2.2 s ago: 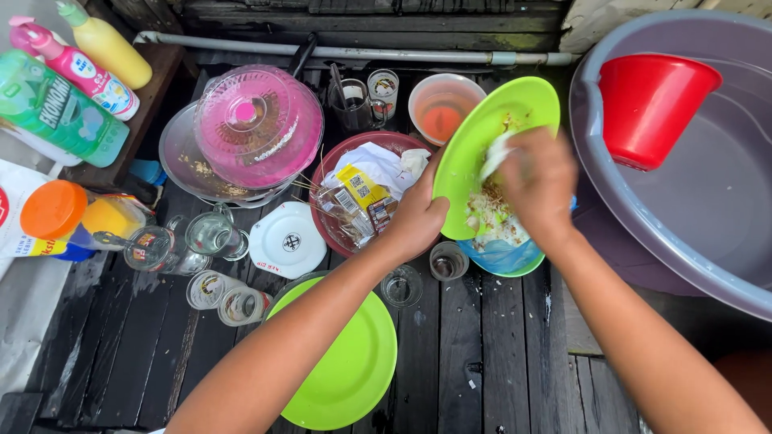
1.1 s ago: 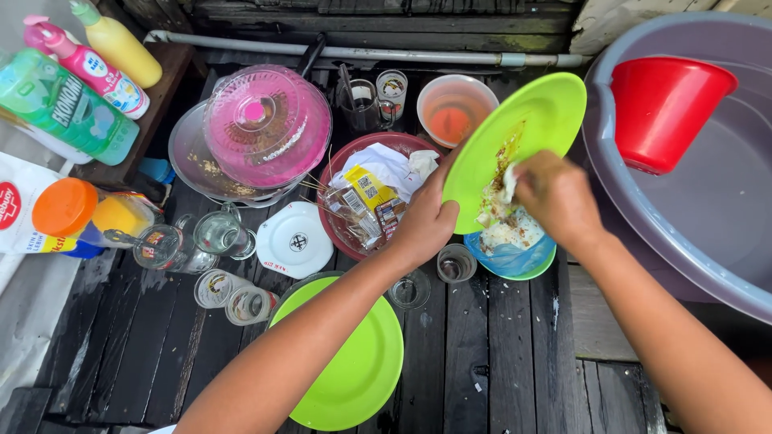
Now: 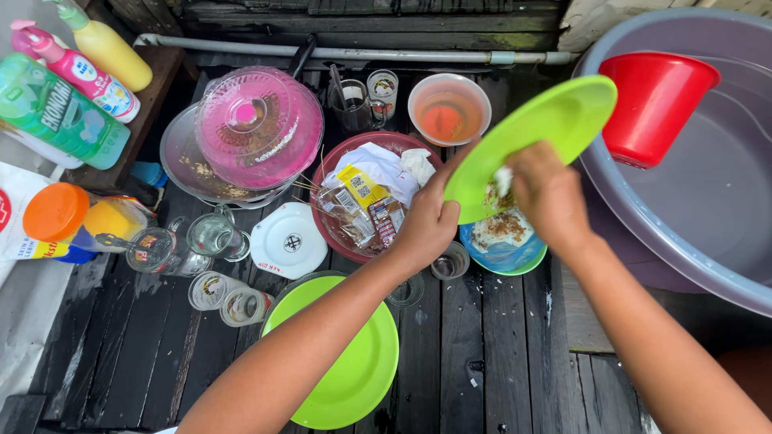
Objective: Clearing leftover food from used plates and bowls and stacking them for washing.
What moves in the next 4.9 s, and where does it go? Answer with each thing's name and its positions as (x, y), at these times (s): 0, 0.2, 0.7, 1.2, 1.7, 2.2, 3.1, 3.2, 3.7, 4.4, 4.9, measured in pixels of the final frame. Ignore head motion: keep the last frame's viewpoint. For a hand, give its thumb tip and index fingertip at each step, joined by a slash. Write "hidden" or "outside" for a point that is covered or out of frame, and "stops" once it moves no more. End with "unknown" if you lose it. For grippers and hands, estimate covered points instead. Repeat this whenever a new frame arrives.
lime green plate: (531, 142) (535, 156) (526, 134) (497, 122) (489, 118) (476, 108) (481, 119) (476, 119) (476, 122) (319, 223) (317, 367)
small crumpled white tissue: (503, 181) (492, 224) (507, 222) (495, 222) (563, 156) (551, 174) (553, 143) (536, 175) (538, 152) (504, 233) (502, 233)
left hand: (451, 201)/(470, 141) (455, 204)/(477, 142) (451, 195)/(461, 134) (435, 186)/(432, 145) (430, 188)/(427, 152) (433, 186)/(422, 152) (428, 190)/(425, 149) (426, 190)/(422, 150) (432, 191)/(426, 154) (258, 270)/(249, 221) (251, 373)/(270, 336)
right hand: (518, 177)/(514, 166) (500, 208)/(496, 200) (514, 220)/(511, 211) (515, 203)/(511, 202) (573, 150)/(568, 144) (565, 168)/(562, 163) (569, 137)/(560, 129) (551, 170)/(541, 160) (552, 148)/(544, 142) (516, 218)/(510, 212) (515, 215)/(508, 213)

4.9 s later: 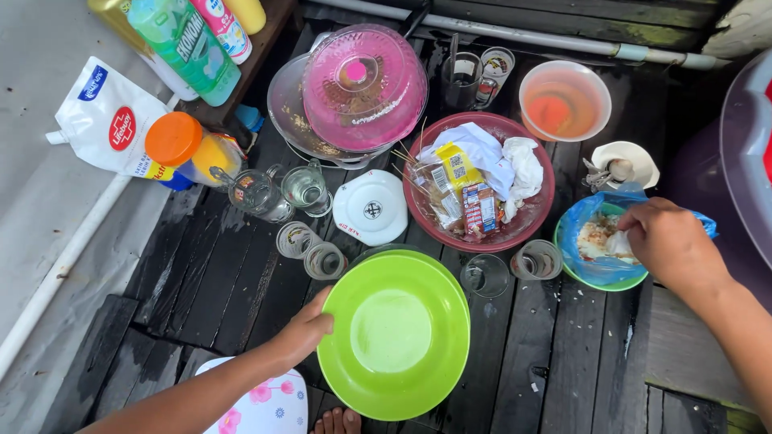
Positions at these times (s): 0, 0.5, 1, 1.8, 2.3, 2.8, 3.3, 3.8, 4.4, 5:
lime green plate: (393, 334) (405, 321) stops
blue plastic bag: (613, 240) (613, 240) (613, 240) (634, 243) (670, 234) (713, 228) stops
left hand: (333, 325)/(350, 294) (343, 313)/(338, 302) (404, 244)/(402, 238) (619, 216)/(619, 207) (627, 209)/(637, 174) (567, 347)/(576, 330) (526, 325)/(539, 295) (529, 318)/(532, 314) (629, 301)/(647, 284) (646, 283)/(676, 266)
right hand: (636, 228)/(627, 224) (632, 213)/(625, 207) (605, 192)/(594, 175) (693, 277)/(685, 226) (641, 321)/(635, 295) (586, 318)/(577, 294) (566, 316)/(565, 301) (572, 327)/(566, 311) (697, 267)/(695, 257) (662, 330)/(664, 316)

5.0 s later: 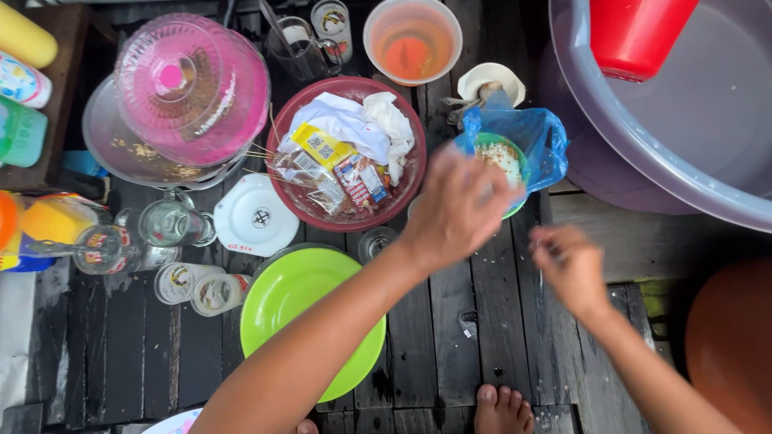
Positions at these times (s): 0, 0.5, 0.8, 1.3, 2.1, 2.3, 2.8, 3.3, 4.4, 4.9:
left hand: (500, 216)/(516, 192) (499, 284)/(505, 275) (490, 289)/(492, 286) (504, 274)/(509, 265) (489, 176)/(518, 143) (504, 255)/(520, 241) (474, 262)/(479, 256) (498, 264)/(497, 258) (301, 161)/(297, 162) (321, 212)/(317, 210)
right hand: (544, 246)/(543, 233) (532, 260)/(532, 254) (505, 245)/(505, 238) (530, 233)/(535, 230) (542, 226)/(534, 213) (514, 257)/(509, 239) (522, 235)/(524, 234) (544, 180)/(556, 176) (516, 192)/(510, 183) (430, 128)/(426, 102)

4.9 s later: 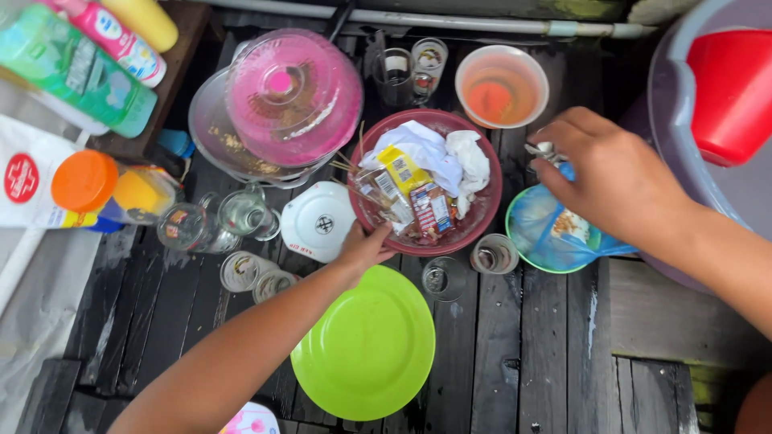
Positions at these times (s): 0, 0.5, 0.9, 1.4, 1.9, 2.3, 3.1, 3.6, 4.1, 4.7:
blue plastic bag: (560, 231) (560, 231) (560, 231) (560, 231) (560, 231) (560, 231) (577, 211) (592, 202) (590, 221) (580, 229)
bunch of wrappers, paper and skewers: (417, 177) (414, 165) (421, 163) (440, 132) (496, 72) (686, 48) (633, 183) (575, 222) (560, 208) (599, 223)
maroon plastic bowl: (425, 182) (437, 175) stops
left hand: (388, 223)/(381, 221) (396, 212)/(391, 203) (395, 211)/(390, 202) (395, 211)/(386, 212) (469, 254)/(469, 222) (580, 219)/(588, 183) (554, 198)/(553, 164) (545, 183)/(553, 142) (562, 194)/(560, 164) (595, 207)/(566, 162)
right hand: (542, 164)/(541, 140) (417, 229)/(403, 144) (414, 201)/(404, 151) (446, 155)/(446, 132) (482, 118)/(474, 96) (629, 91)/(632, 74) (588, 196)/(595, 187) (574, 252)/(557, 223) (560, 222)/(569, 203) (580, 249)/(576, 201)

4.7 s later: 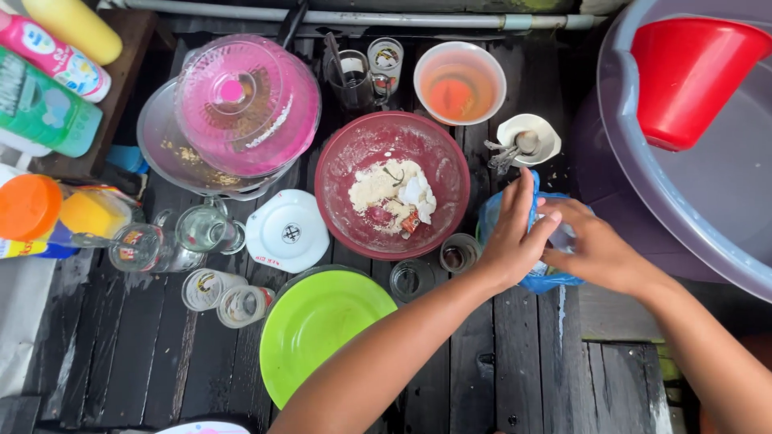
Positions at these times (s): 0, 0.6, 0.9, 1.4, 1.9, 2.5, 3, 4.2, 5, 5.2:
blue plastic bag: (538, 241) (543, 237) (542, 241) (528, 234) (521, 248) (527, 241) (545, 258) stops
bunch of wrappers, paper and skewers: (555, 235) (555, 230) (548, 231) (538, 272) stops
maroon plastic bowl: (392, 186) (392, 186) (392, 186) (392, 186) (392, 189) (394, 147) (653, 75) (645, 132) (634, 145) (624, 146)
crumpled white paper napkin: (417, 193) (417, 193) (417, 193) (417, 193) (417, 193) (426, 161) (616, 130) (611, 195) (578, 196) (571, 203)
left hand: (554, 215)/(524, 169) (524, 171)/(516, 155) (545, 178)/(534, 156) (500, 172)/(487, 148) (351, 211)/(305, 206) (339, 207)/(345, 199) (491, 156)/(460, 120) (516, 174)/(506, 164) (492, 164)/(490, 159) (486, 166)/(485, 163)
right hand: (543, 257)/(537, 208) (530, 261)/(517, 244) (504, 245)/(496, 233) (561, 266)/(568, 243) (572, 247)/(590, 238) (575, 270)/(591, 258) (636, 180)/(608, 170) (736, 174)/(701, 175) (633, 244)/(650, 245) (638, 240)/(650, 244)

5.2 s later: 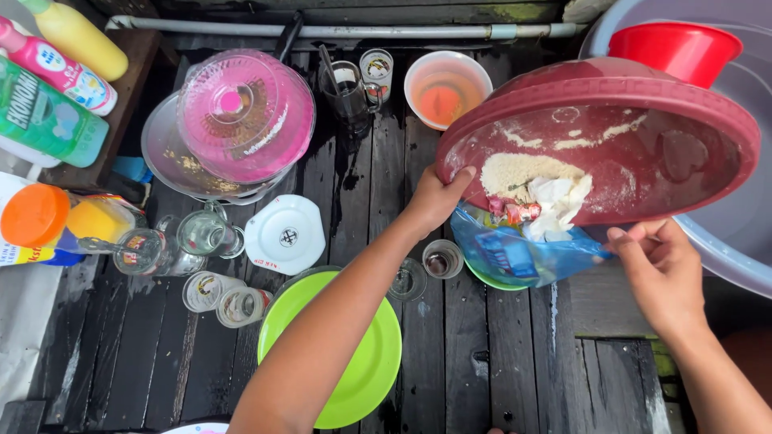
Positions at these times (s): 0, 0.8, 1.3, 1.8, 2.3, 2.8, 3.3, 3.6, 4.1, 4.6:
blue plastic bag: (526, 247) (503, 254) stops
maroon plastic bowl: (596, 147) (593, 147) (583, 143) (592, 157) (590, 159) (589, 136) (590, 148) (577, 138) (581, 149) (584, 162)
crumpled white paper napkin: (555, 204) (533, 228) (549, 247) (562, 230) (538, 181) (554, 89) (522, 105) (503, 114) (526, 157) (521, 210)
left hand: (473, 170)/(472, 168) (468, 172)/(470, 170) (464, 172)/(468, 170) (469, 174)/(471, 172) (468, 174)/(471, 170) (466, 174)/(468, 173) (465, 180)/(466, 176) (463, 187)/(463, 183) (460, 180)/(461, 173) (461, 179)/(465, 174)
right hand: (616, 235)/(628, 239) (538, 241)/(565, 225) (573, 255)/(578, 243) (587, 241)/(596, 231) (552, 193)/(547, 167) (556, 107)/(565, 92) (555, 124)/(549, 110) (516, 130)/(505, 117) (535, 168)/(532, 158) (536, 215)/(517, 196)

